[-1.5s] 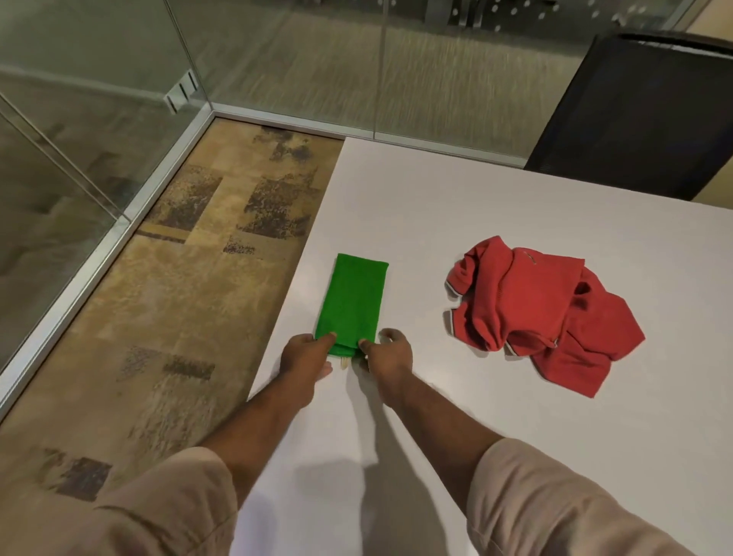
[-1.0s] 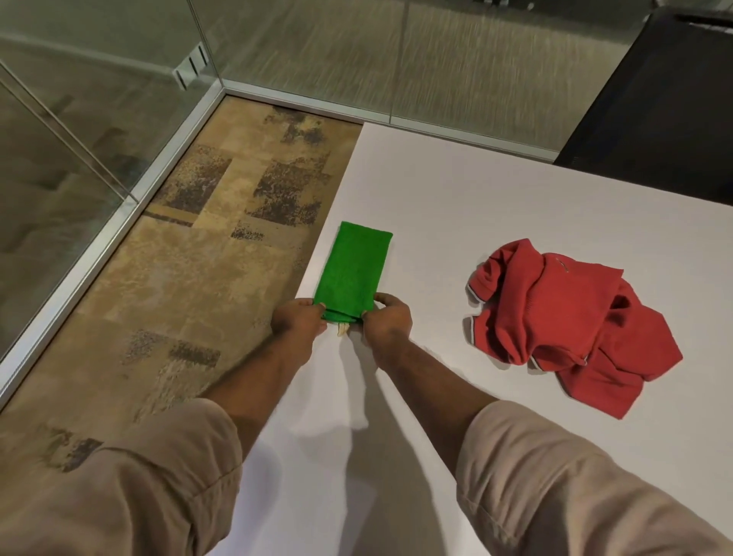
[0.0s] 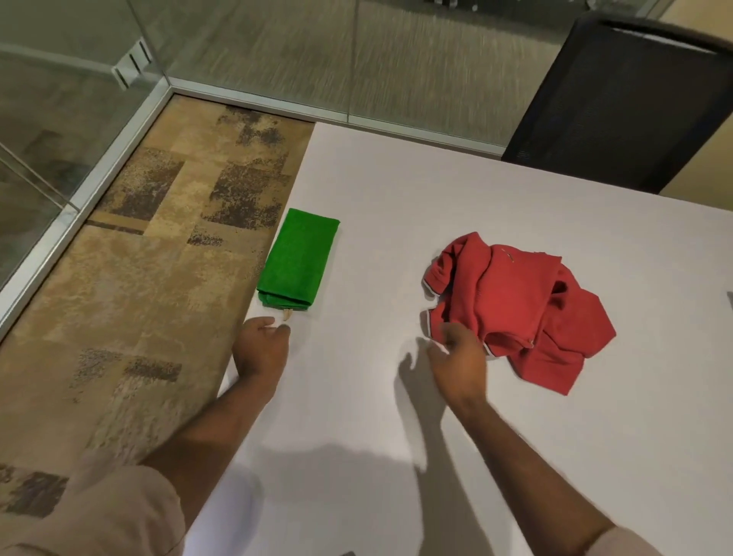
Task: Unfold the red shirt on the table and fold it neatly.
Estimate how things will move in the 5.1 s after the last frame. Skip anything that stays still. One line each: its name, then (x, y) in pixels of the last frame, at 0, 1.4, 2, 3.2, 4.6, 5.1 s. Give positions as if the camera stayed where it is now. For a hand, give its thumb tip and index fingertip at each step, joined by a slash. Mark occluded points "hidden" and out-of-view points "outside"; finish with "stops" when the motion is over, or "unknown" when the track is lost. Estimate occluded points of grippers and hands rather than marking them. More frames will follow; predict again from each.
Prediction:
red polo shirt: (515, 307) (506, 350) (502, 376) (484, 469) (523, 456) (514, 424)
left hand: (286, 327)/(278, 321) (480, 364)/(488, 362) (480, 447)/(479, 396) (420, 485)/(402, 494) (545, 272)/(566, 274) (494, 205)/(501, 205)
right hand: (429, 345)/(436, 333) (594, 347)/(573, 344) (477, 460)/(475, 411) (560, 438)/(551, 435) outside outside

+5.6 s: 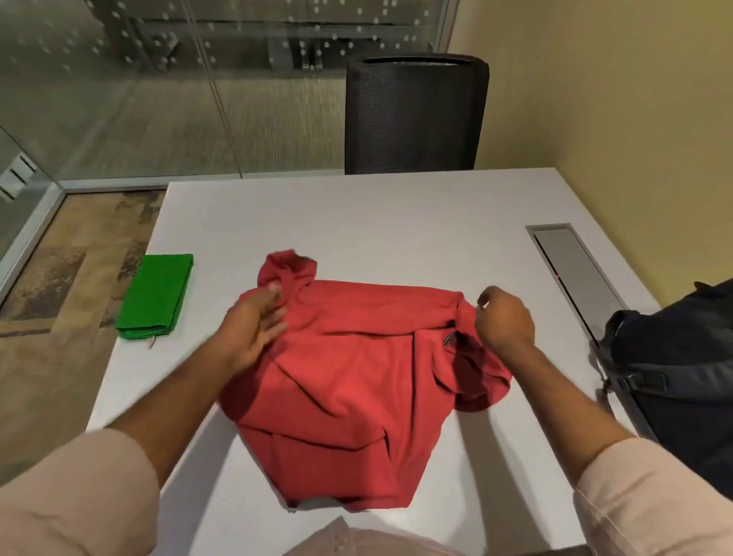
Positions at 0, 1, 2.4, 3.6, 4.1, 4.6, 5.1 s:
red polo shirt: (355, 378) (346, 369) (334, 382) (342, 391) (353, 387) (343, 394) (339, 391)
left hand: (277, 290)/(286, 290) (253, 421)/(246, 431) (182, 433)/(187, 426) (371, 479)/(367, 444) (322, 398)/(332, 412) (329, 383)/(340, 398) (326, 378)/(337, 389)
right hand: (485, 306)/(484, 304) (444, 359)/(450, 385) (434, 411)/(436, 400) (400, 424)/(397, 433) (427, 458)/(440, 435) (336, 491)/(359, 501) (374, 457)/(376, 467)

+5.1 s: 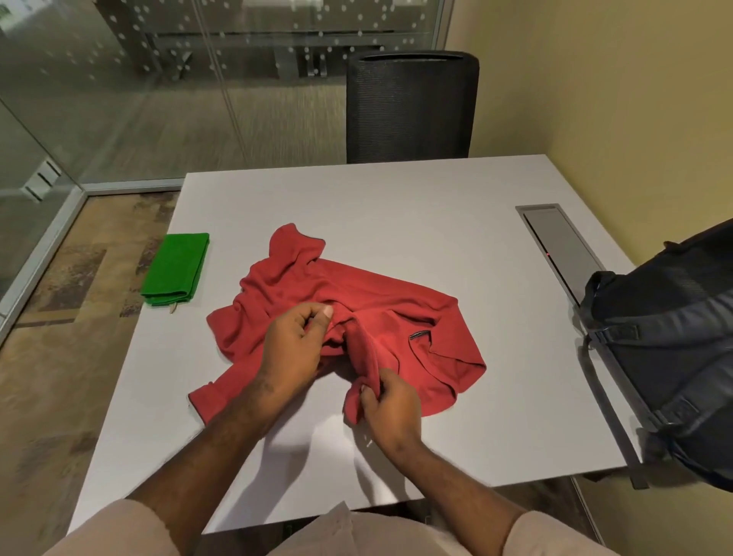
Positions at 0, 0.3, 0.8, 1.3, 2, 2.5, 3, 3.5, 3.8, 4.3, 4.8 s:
red polo shirt: (338, 327) (337, 324) (367, 307) (373, 289) (372, 300) (384, 329) (366, 337) (361, 334) (371, 328) (382, 304) (392, 219)
left hand: (326, 308)/(336, 319) (308, 305)/(314, 317) (338, 281)/(335, 288) (306, 325)/(319, 306) (388, 402)/(357, 362) (289, 403)/(305, 359) (253, 367)/(257, 362) (347, 402)/(337, 390) (313, 378)/(309, 385) (252, 241)/(259, 236) (275, 168)/(253, 118)
right hand: (370, 389)/(371, 396) (442, 328)/(426, 319) (456, 258)/(456, 261) (495, 132)/(489, 127) (483, 119)/(479, 115) (491, 248)/(497, 248) (493, 306)/(523, 319) (485, 318)/(506, 333) (504, 309)/(517, 328) (501, 281)/(501, 281) (541, 160)/(563, 163)

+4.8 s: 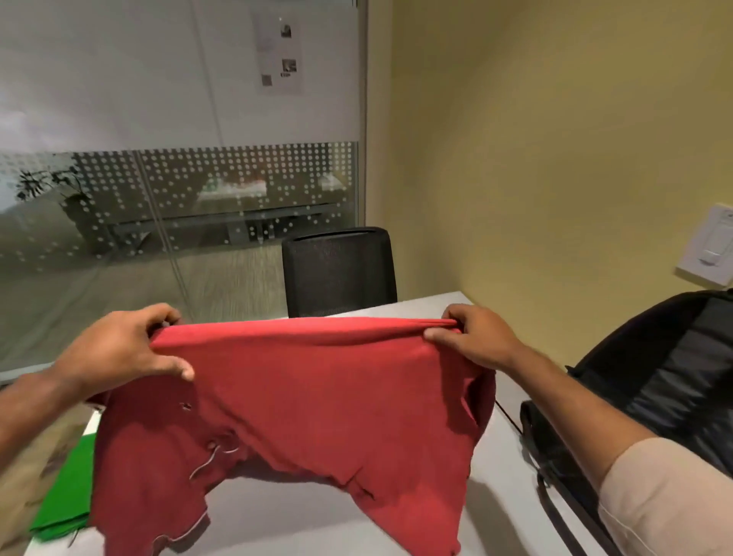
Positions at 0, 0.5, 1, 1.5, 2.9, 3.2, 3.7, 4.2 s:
red polo shirt: (309, 407) (300, 368) (283, 319) (300, 334) (332, 489) (339, 512) (335, 513) (328, 529)
left hand: (193, 378)/(174, 337) (89, 301)/(104, 302) (113, 254)/(131, 246) (105, 309)/(137, 279) outside outside outside outside
right hand: (428, 333)/(446, 333) (455, 261)/(448, 268) (448, 247)/(429, 248) (438, 286)/(424, 270) outside outside outside/(393, 515) outside/(406, 520)

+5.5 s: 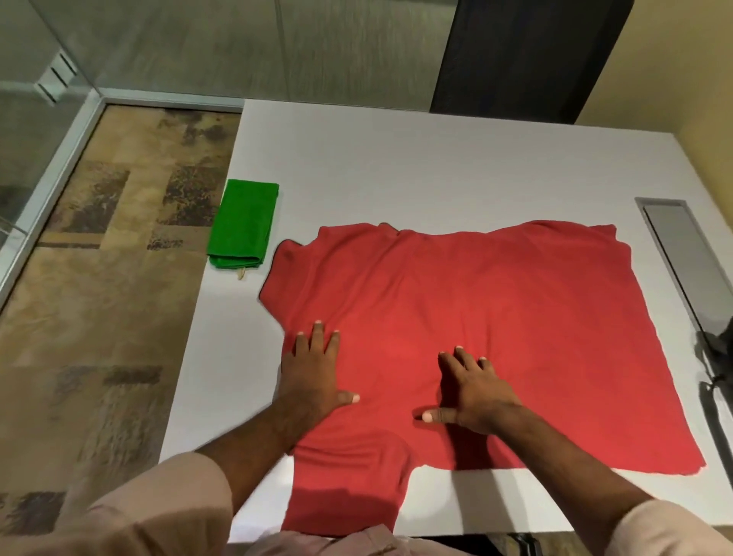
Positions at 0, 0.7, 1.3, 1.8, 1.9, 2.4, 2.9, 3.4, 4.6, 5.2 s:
red polo shirt: (464, 350) (471, 346) (488, 348) (481, 347) (481, 343) (476, 328) (469, 324) (458, 320) (459, 336) (479, 334)
left hand: (360, 397)/(334, 329) (348, 251)/(339, 226) (371, 364)/(380, 336) (373, 318)/(373, 314) (360, 281)/(351, 279) (344, 264)/(342, 258) (351, 257)/(315, 250) (291, 221)/(273, 209) (376, 404)/(335, 342) (491, 296)/(464, 262)
right hand: (420, 417)/(443, 349) (423, 320)/(432, 296) (445, 271)/(444, 271) (398, 257)/(398, 246) (399, 258)/(396, 247) (424, 187)/(414, 182) (429, 201)/(432, 188) (456, 295)/(470, 275) (517, 410)/(547, 353) (560, 333)/(581, 302)

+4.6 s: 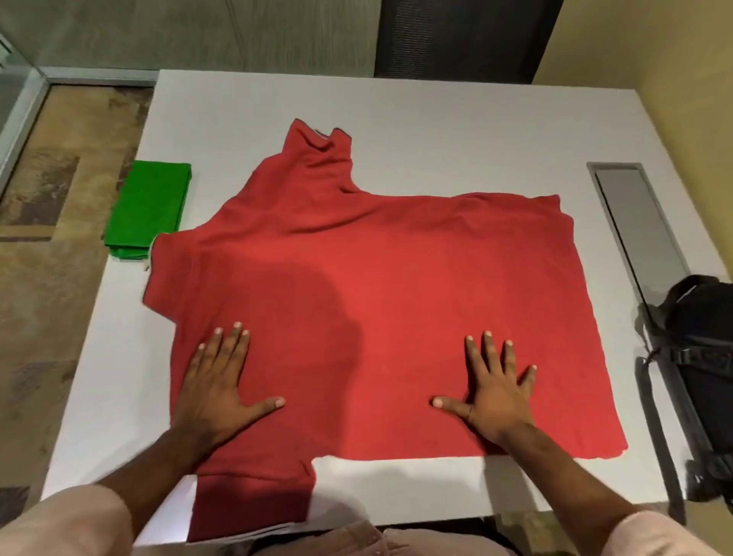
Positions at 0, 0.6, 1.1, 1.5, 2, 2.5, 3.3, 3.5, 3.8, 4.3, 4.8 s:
red polo shirt: (378, 321) (398, 318) (406, 315) (409, 308) (407, 303) (411, 301) (417, 290) (415, 288) (417, 289) (418, 304) (446, 297)
left hand: (281, 397)/(244, 333) (412, 276)/(388, 241) (412, 283)/(390, 248) (411, 294)/(386, 260) (389, 226)/(390, 188) (390, 225)/(376, 204) (407, 206)/(396, 157) (431, 234)/(416, 219) (430, 257)/(416, 225) (448, 286)/(433, 255) (543, 267)/(534, 253)
right hand: (432, 396)/(472, 335) (488, 312)/(515, 279) (506, 306)/(526, 277) (508, 231)/(535, 210) (543, 216)/(552, 212) (544, 228)/(560, 231) (589, 208)/(597, 193) (558, 213)/(565, 203) (509, 254)/(533, 227) (545, 307)/(570, 288) (590, 367)/(597, 360)

